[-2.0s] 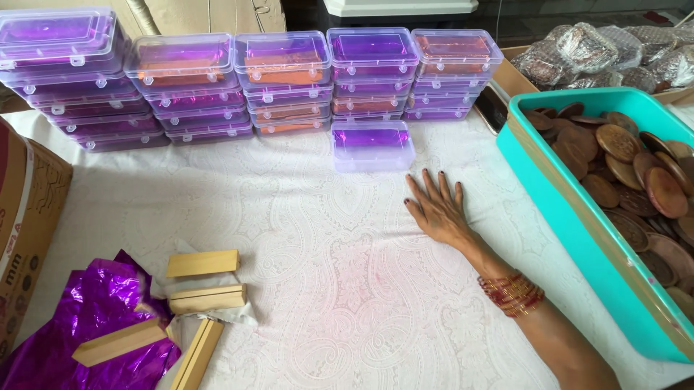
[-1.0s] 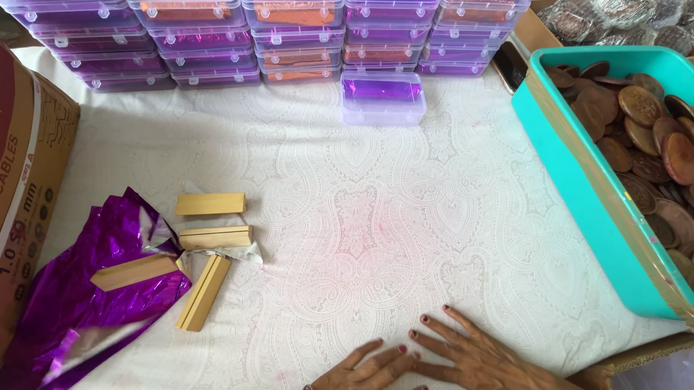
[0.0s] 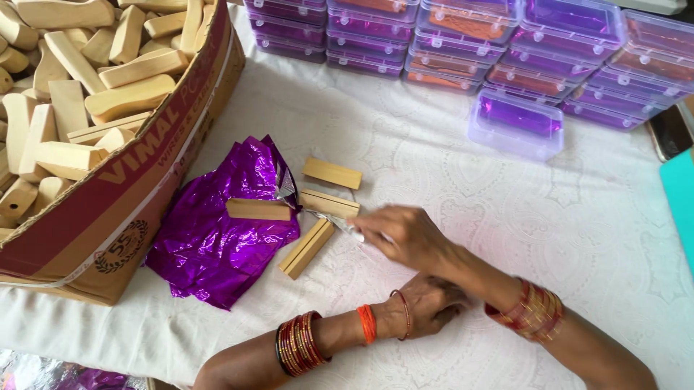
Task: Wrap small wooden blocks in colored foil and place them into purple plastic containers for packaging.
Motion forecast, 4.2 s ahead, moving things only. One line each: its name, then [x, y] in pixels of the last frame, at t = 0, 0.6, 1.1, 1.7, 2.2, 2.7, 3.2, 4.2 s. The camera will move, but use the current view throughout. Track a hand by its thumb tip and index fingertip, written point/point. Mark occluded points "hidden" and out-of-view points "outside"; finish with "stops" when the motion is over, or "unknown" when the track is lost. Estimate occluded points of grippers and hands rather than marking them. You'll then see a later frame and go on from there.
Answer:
white cloth: [349, 226] [347, 220] [333, 215] [465, 240] [534, 221] [533, 217] [522, 234] [499, 256]
grooved pale wooden block: [329, 204] [323, 186] [331, 196] [495, 287] [500, 282] [502, 294] [455, 255] [446, 268]
yellowish wooden block: [332, 173] [331, 163] [338, 161] [489, 222] [512, 257] stops
left hand: [457, 313]/[467, 303] [455, 311]/[464, 309] [451, 314]/[462, 311] [445, 314]/[456, 309] [477, 293]/[496, 286] [492, 301]/[517, 302] [474, 234]/[478, 223] [482, 237]/[477, 235]
right hand: [362, 232]/[352, 224] [330, 196]/[328, 173] [331, 219]/[316, 189] [484, 254]/[475, 229] [556, 224]/[545, 208] [571, 207]/[540, 195] [567, 229]/[527, 199] [554, 226]/[538, 230]

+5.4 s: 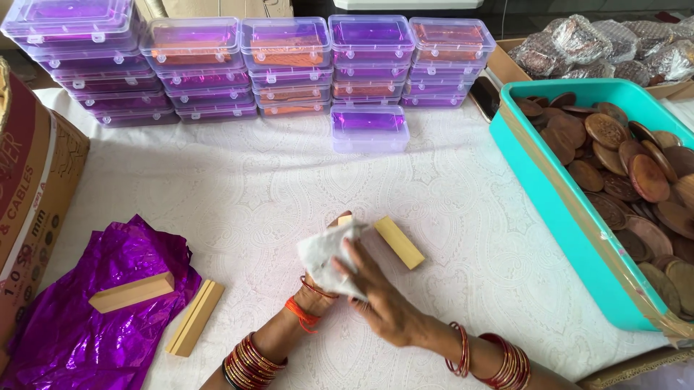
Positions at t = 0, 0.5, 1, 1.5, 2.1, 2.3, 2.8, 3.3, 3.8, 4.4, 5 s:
white cloth: [331, 258] [337, 261] [342, 252] [348, 246] [336, 254] [335, 255] [339, 252] [347, 255] [342, 260] [328, 271] [351, 246]
grooved pale wooden block: [345, 222] hidden hidden hidden hidden hidden hidden hidden hidden hidden [353, 294]
left hand: [333, 239]/[351, 225] [326, 245]/[351, 220] [341, 237]/[359, 225] [341, 245]/[358, 232] [335, 246]/[352, 232] [332, 247]/[358, 235] [331, 249]/[364, 234] [343, 248]/[369, 235] [335, 253]/[363, 237] [341, 278]/[354, 232] [344, 250]/[363, 237]
right hand: [348, 298]/[336, 260] [348, 304]/[340, 260] [352, 292]/[350, 250] [358, 286]/[364, 241] [351, 318]/[355, 254] [354, 308]/[352, 254] [355, 299]/[362, 239] [354, 296]/[364, 236] [346, 308]/[357, 245] [334, 335]/[337, 264] [353, 297]/[362, 237]

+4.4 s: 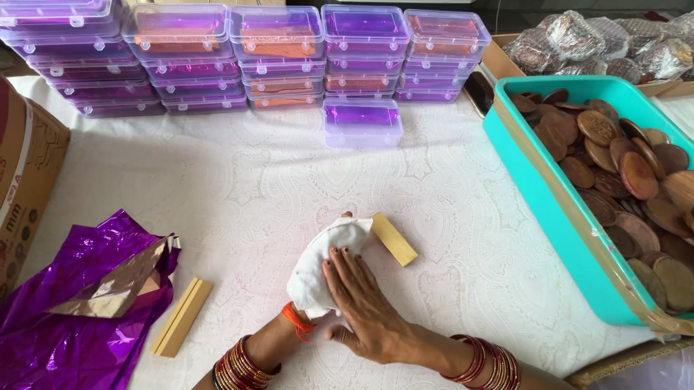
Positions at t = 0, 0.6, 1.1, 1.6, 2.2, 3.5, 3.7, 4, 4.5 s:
white cloth: [323, 265] [346, 241] [347, 246] [351, 245] [334, 256] [344, 254] [328, 262] [325, 268] [323, 270]
left hand: [336, 273]/[349, 226] [339, 244]/[358, 231] [333, 246]/[350, 231] [343, 246]/[354, 231] [339, 255]/[355, 237] [331, 252]/[349, 233] [317, 247]/[348, 232] [315, 252]/[353, 246] [314, 255]/[355, 236]
right hand: [329, 330]/[332, 259] [349, 292]/[357, 231] [347, 292]/[357, 235] [349, 295]/[363, 235] [343, 322]/[349, 255] [346, 321]/[356, 253] [343, 328]/[347, 261] [339, 336]/[342, 267] [340, 332]/[343, 265]

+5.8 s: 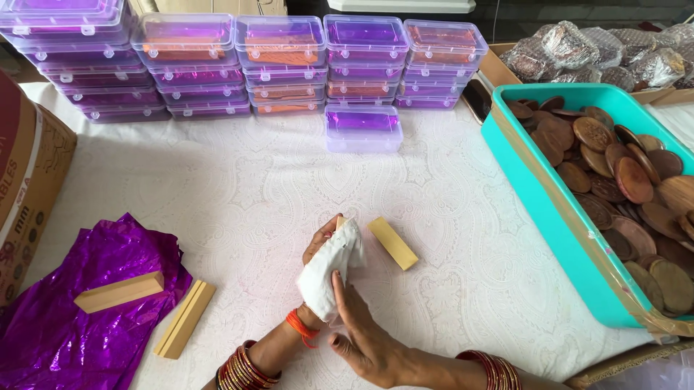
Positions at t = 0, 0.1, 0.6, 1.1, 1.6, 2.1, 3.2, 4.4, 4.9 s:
white cloth: [329, 269] [337, 259] [344, 246] [352, 229] [358, 223] [360, 227] [341, 271] [335, 262] [344, 241]
grooved pale wooden block: hidden hidden hidden [350, 287] [353, 282] [353, 287] [350, 235] hidden hidden
left hand: [328, 246]/[337, 222] [337, 270]/[339, 228] [333, 259]/[342, 229] [328, 244]/[344, 228] [326, 243]/[348, 226] [334, 247]/[351, 228] [313, 233]/[355, 217] [330, 239]/[348, 215] [335, 241]/[357, 228]
right hand: [335, 334]/[341, 270] [344, 315]/[352, 257] [346, 301]/[356, 246] [353, 284]/[364, 233] [356, 278]/[368, 228] [356, 281]/[366, 231] [337, 310]/[347, 254] [344, 303]/[353, 243] [352, 289]/[360, 233]

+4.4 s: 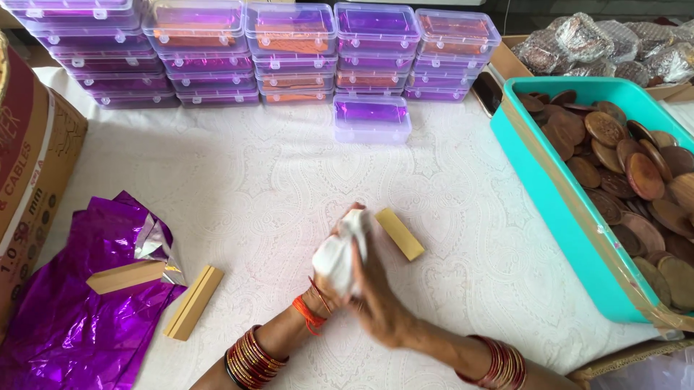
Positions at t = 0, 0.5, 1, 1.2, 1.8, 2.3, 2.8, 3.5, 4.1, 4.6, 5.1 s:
white cloth: [342, 255] [352, 234] [366, 225] [336, 267] [355, 241] [356, 239] [351, 238] [341, 245] [341, 242] [344, 242] [341, 249]
grooved pale wooden block: hidden hidden [358, 268] [361, 222] [355, 251] [351, 275] [349, 282] hidden hidden hidden hidden
left hand: [337, 232]/[356, 209] [342, 234]/[364, 222] [360, 247]/[369, 218] [344, 229]/[365, 213] [342, 226]/[362, 211] [343, 230]/[366, 223] [337, 241]/[361, 236] [332, 242]/[359, 234] [342, 243]/[362, 244] [331, 250]/[355, 247] [343, 240]/[364, 240]
right hand: [350, 295]/[360, 236] [358, 282]/[368, 227] [367, 275]/[378, 219] [348, 313]/[350, 249] [354, 293]/[366, 234] [353, 288]/[359, 234] [359, 288]/[358, 237] [353, 300]/[345, 250] [353, 301]/[347, 245] [351, 305]/[343, 250] [349, 313]/[336, 257]

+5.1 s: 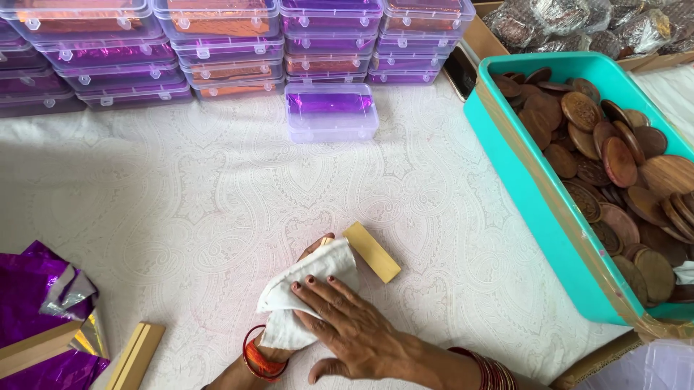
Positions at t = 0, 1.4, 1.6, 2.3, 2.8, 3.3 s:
white cloth: [304, 292] [312, 284] [329, 274] [302, 303] [302, 290] [307, 287]
grooved pale wooden block: hidden hidden [319, 313] [318, 259] hidden hidden
left hand: [307, 269]/[332, 262] [286, 261]/[336, 263] [283, 257]/[336, 256] [264, 257]/[325, 242] [293, 269]/[328, 255] [305, 272]/[331, 260]
right hand: [318, 371]/[299, 305] [321, 362]/[306, 299] [334, 317]/[331, 261] [317, 377]/[293, 312] [319, 355]/[307, 289] [324, 352]/[311, 288]

